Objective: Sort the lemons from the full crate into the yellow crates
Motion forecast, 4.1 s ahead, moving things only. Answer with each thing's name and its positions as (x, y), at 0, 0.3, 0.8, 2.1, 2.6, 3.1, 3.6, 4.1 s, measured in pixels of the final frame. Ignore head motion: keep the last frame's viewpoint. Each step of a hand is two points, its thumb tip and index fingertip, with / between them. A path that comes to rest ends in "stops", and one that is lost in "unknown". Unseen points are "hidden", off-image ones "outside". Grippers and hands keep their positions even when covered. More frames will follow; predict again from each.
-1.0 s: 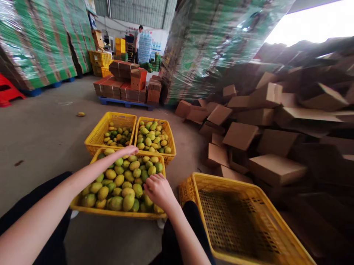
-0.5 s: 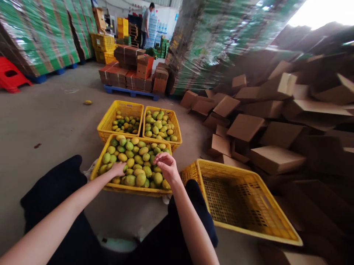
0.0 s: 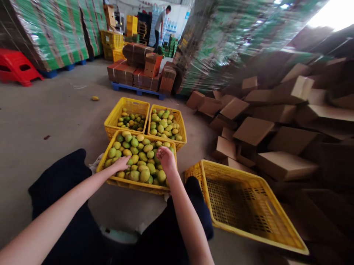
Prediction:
smooth green lemon: hidden hidden (155, 148) (162, 148) (159, 150) (153, 149) (145, 148) (146, 144)
large yellow lemon: hidden (128, 152) (129, 152) (141, 142) (121, 139) (129, 151) (130, 148) (126, 146)
left hand: (130, 166)/(131, 159) (139, 144)/(138, 140) (131, 145)/(133, 145) (142, 142)/(138, 137) (120, 126)/(134, 132) (131, 141)/(137, 148) (129, 136)/(135, 141) (127, 139)/(133, 138)
right hand: (161, 148)/(162, 149) (148, 146)/(149, 147) (156, 142)/(155, 144) (163, 143)/(161, 145) (163, 143)/(160, 145) unknown

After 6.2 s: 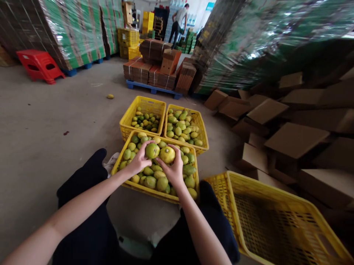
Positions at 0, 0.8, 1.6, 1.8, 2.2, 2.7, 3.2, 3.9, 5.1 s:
smooth green lemon: (152, 151) (158, 152) (155, 151) (155, 151) (155, 150) (149, 148) (153, 151) (157, 145) (144, 148)
large yellow lemon: (167, 155) (175, 154) (171, 154) (172, 155) (170, 156) (173, 161) (171, 159) (173, 151) (166, 159)
left hand: (152, 162)/(154, 142) (163, 163)/(162, 144) (160, 162)/(160, 143) (160, 161)/(159, 146) (160, 158)/(156, 144) (145, 143)/(154, 145) (151, 144)/(158, 149) (152, 145)/(154, 141) (142, 139)/(149, 140)
right hand: (157, 158)/(168, 146) (163, 155)/(173, 146) (160, 157)/(169, 147) (160, 156)/(170, 147) (169, 154)/(170, 147) (177, 152)/(168, 154) (177, 152)/(168, 154) (174, 150)/(176, 145) (175, 147)/(166, 150)

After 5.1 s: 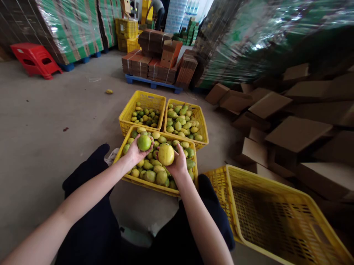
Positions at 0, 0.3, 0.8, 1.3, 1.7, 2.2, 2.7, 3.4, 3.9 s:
smooth green lemon: (144, 143) (146, 149) (145, 143) (146, 143) (151, 140) (154, 140) (153, 139) (147, 143) (143, 145)
large yellow lemon: (166, 154) (166, 160) (168, 153) (169, 148) (167, 146) (170, 142) (168, 143) (169, 150) (179, 157)
left hand: (142, 134)/(148, 135) (147, 134)/(148, 141) (142, 136)/(145, 135) (141, 139)/(151, 139) (149, 136)/(150, 132) (159, 149)/(154, 132) (153, 142)/(149, 129) (147, 134)/(155, 137) (145, 134)/(150, 140)
right hand: (175, 141)/(166, 145) (174, 142)/(167, 151) (174, 144)/(171, 146) (173, 144)/(167, 143) (172, 142)/(168, 141) (164, 148)/(175, 136) (165, 148)/(174, 138) (174, 141)/(166, 143) (185, 143)/(175, 147)

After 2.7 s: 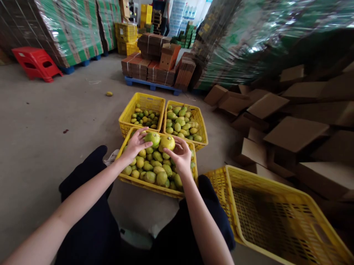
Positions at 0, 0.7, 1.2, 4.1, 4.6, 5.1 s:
smooth green lemon: (152, 140) (147, 144) (142, 146) hidden hidden hidden
large yellow lemon: (167, 144) (168, 151) (178, 157) hidden (163, 183) hidden
left hand: (152, 143)/(148, 130) (147, 135)/(154, 138) (144, 135)/(150, 141) (148, 178)/(140, 174) (149, 175)/(142, 173) (140, 175)/(140, 171)
right hand: (164, 148)/(173, 138) (173, 141)/(165, 144) (183, 144)/(174, 147) unknown

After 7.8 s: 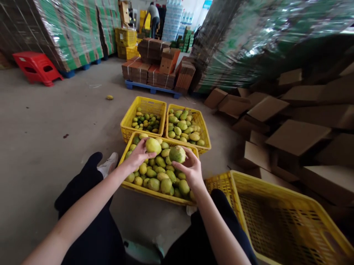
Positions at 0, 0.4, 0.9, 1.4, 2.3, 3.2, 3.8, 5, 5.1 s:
yellow-green oval lemon: (153, 146) (161, 142) (165, 151) (162, 144) (162, 150) (161, 150) (158, 151) (159, 146) (160, 145)
bumpy green lemon: (178, 155) (173, 150) (181, 151) (174, 151) (176, 150) (176, 150) (172, 156) (173, 149) (175, 147)
left hand: (157, 154)/(151, 140) (165, 146)/(157, 136) (168, 160)/(169, 146) (162, 148)/(160, 137) (164, 160)/(165, 145) (164, 160)/(164, 144) (156, 140)/(162, 147) (162, 150)/(159, 142) (161, 148)/(158, 141)
right hand: (171, 161)/(176, 148) (167, 155)/(174, 143) (174, 155)/(182, 144) (169, 157)/(176, 145) (176, 156)/(175, 142) (173, 156)/(175, 142) (176, 146)/(172, 153) (167, 152)/(172, 144) (169, 151)/(175, 143)

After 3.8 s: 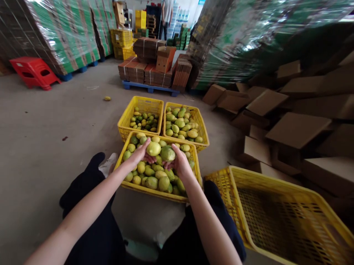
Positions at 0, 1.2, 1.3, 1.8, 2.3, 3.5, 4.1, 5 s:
yellow-green oval lemon: (153, 149) (154, 144) (155, 143) (156, 143) (147, 145) (150, 147) (152, 140) (156, 145)
bumpy green lemon: (168, 153) (168, 146) (170, 144) (171, 141) (172, 153) (169, 151) (170, 144) (172, 144)
left hand: (150, 138)/(158, 145) (157, 147)/(155, 140) (156, 145)/(153, 139) (153, 140)/(152, 139) (144, 138)/(151, 140) (147, 138)/(152, 133) (149, 136)/(155, 133) (158, 150)/(155, 145)
right hand: (171, 143)/(167, 150) (161, 149)/(167, 142) (163, 148)/(170, 141) (177, 142)/(177, 139) (174, 144)/(170, 145) (176, 144)/(171, 138) (175, 141)/(170, 136) (166, 148)/(175, 142)

